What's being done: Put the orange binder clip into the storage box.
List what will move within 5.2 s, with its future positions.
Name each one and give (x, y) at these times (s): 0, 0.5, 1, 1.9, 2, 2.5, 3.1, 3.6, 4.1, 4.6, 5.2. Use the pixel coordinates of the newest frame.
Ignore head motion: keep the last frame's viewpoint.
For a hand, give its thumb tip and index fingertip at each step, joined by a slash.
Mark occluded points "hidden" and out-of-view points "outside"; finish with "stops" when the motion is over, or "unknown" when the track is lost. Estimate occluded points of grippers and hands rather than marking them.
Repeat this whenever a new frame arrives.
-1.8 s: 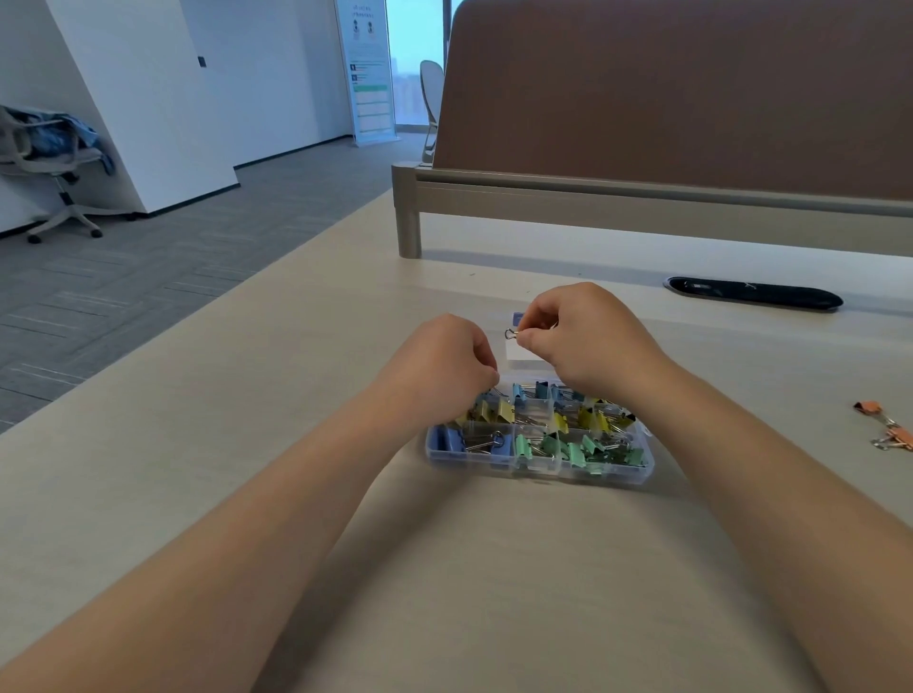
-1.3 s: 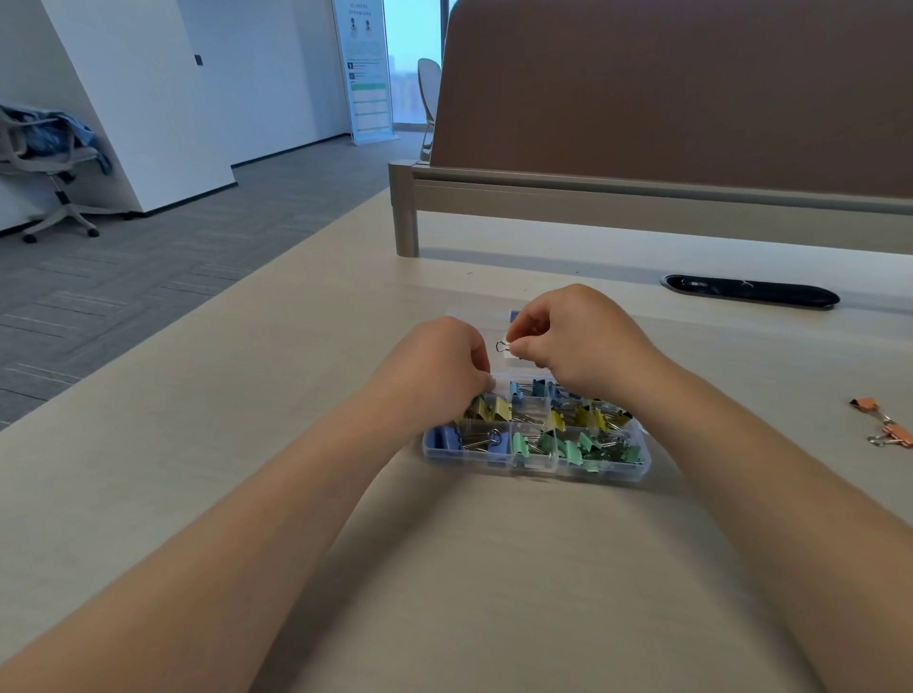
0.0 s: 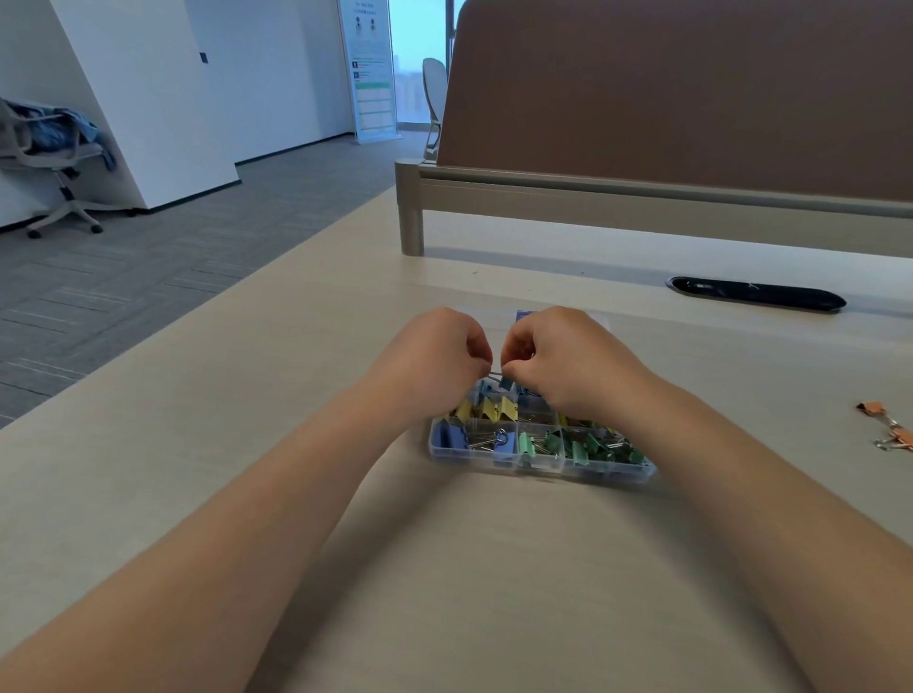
orange binder clip: (870, 409) (870, 409) (870, 409) (870, 409) (870, 409) (870, 409) (885, 433) (864, 432) (632, 354) (473, 336) (482, 348)
orange binder clip: (900, 439) (900, 439) (900, 439) (900, 439) (900, 439) (900, 439) (872, 448) hidden hidden hidden hidden
orange binder clip: hidden hidden hidden (850, 523) (851, 519) (904, 445) hidden hidden (620, 353) (444, 358) (454, 375)
left hand: (484, 356)/(494, 358) (482, 363)/(491, 365) (496, 331)/(508, 338) (863, 544)/(842, 504) (848, 524)/(840, 500) (883, 452)/(900, 449) (867, 435)/(892, 438) (839, 423)/(869, 438) (609, 333)/(627, 337) (443, 334)/(458, 338) (448, 355)/(455, 359)
right hand: (504, 362)/(498, 370) (507, 367)/(496, 370) (528, 333)/(523, 341) outside outside outside/(889, 401) (912, 443)/(874, 431) (887, 443)/(853, 423) (643, 365)/(644, 367) (471, 344)/(474, 351) (473, 337)/(481, 342)

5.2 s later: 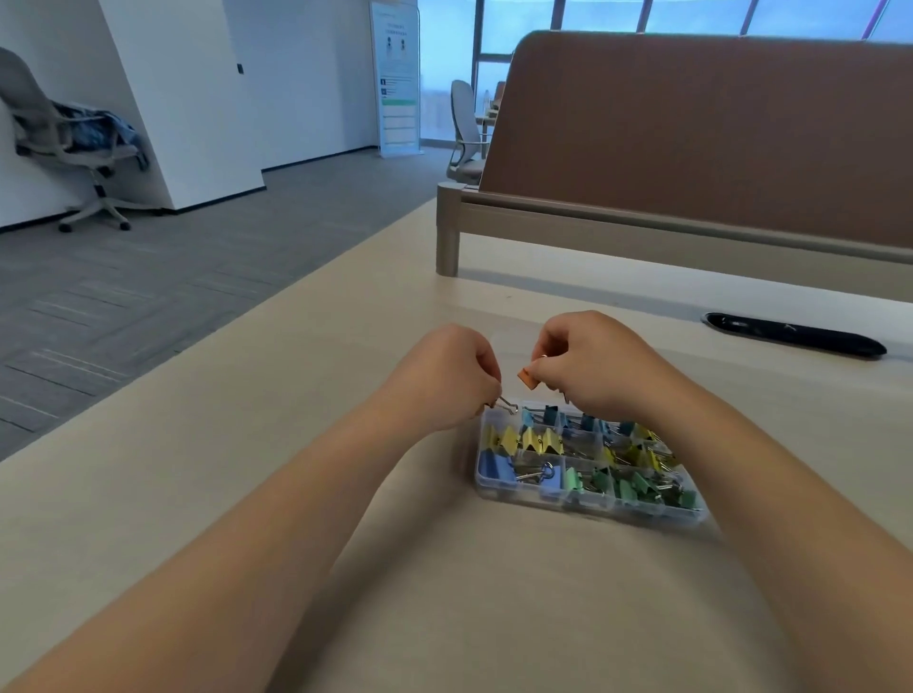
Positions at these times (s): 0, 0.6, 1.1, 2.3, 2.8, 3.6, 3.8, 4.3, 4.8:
orange binder clip: (528, 377) (526, 383) (528, 383) (526, 388) (523, 391) (521, 391) (512, 390) (507, 396) (506, 400)
left hand: (494, 382)/(502, 387) (502, 395)/(502, 397) (496, 381)/(503, 388) (503, 379)/(503, 381) (504, 390)/(505, 394) (503, 382)/(506, 390) (487, 365)/(492, 367) (498, 385)/(497, 385) (494, 389)/(501, 387)
right hand: (521, 366)/(529, 372) (522, 369)/(526, 376) (531, 358)/(524, 371) (525, 368)/(521, 371) (523, 376)/(523, 378) (524, 379)/(520, 382) (514, 378)/(512, 380) (500, 386)/(501, 386) (502, 387)/(501, 386)

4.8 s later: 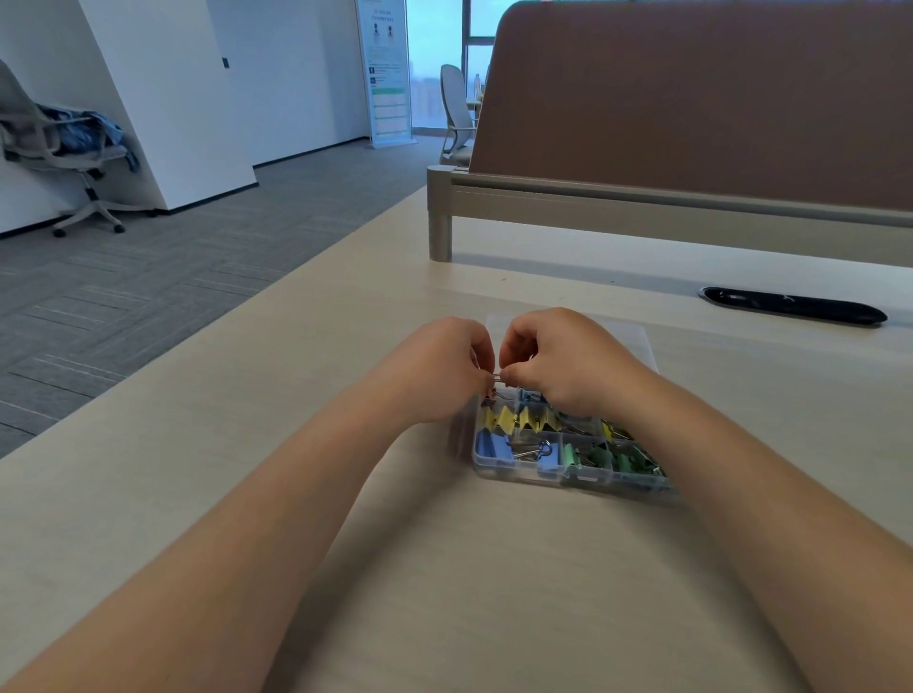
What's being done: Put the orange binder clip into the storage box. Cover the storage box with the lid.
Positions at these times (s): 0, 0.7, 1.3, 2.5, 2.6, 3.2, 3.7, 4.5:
clear plastic storage box with hinged lid: (576, 432) (576, 432) (576, 432) (589, 412) (593, 413) (603, 442) (602, 460) (607, 460)
left hand: (490, 370)/(497, 367) (485, 372)/(497, 369) (487, 372)/(495, 365) (519, 302)/(482, 275) (519, 286)/(488, 271) (531, 332)/(527, 355) (537, 427)/(534, 406) (581, 470)/(549, 443)
right hand: (498, 367)/(496, 366) (509, 379)/(502, 379) (509, 369)/(496, 370) (669, 340)/(684, 314) (671, 340)/(689, 303) (685, 347)/(695, 387) (649, 449)/(660, 431) (603, 492)/(638, 471)

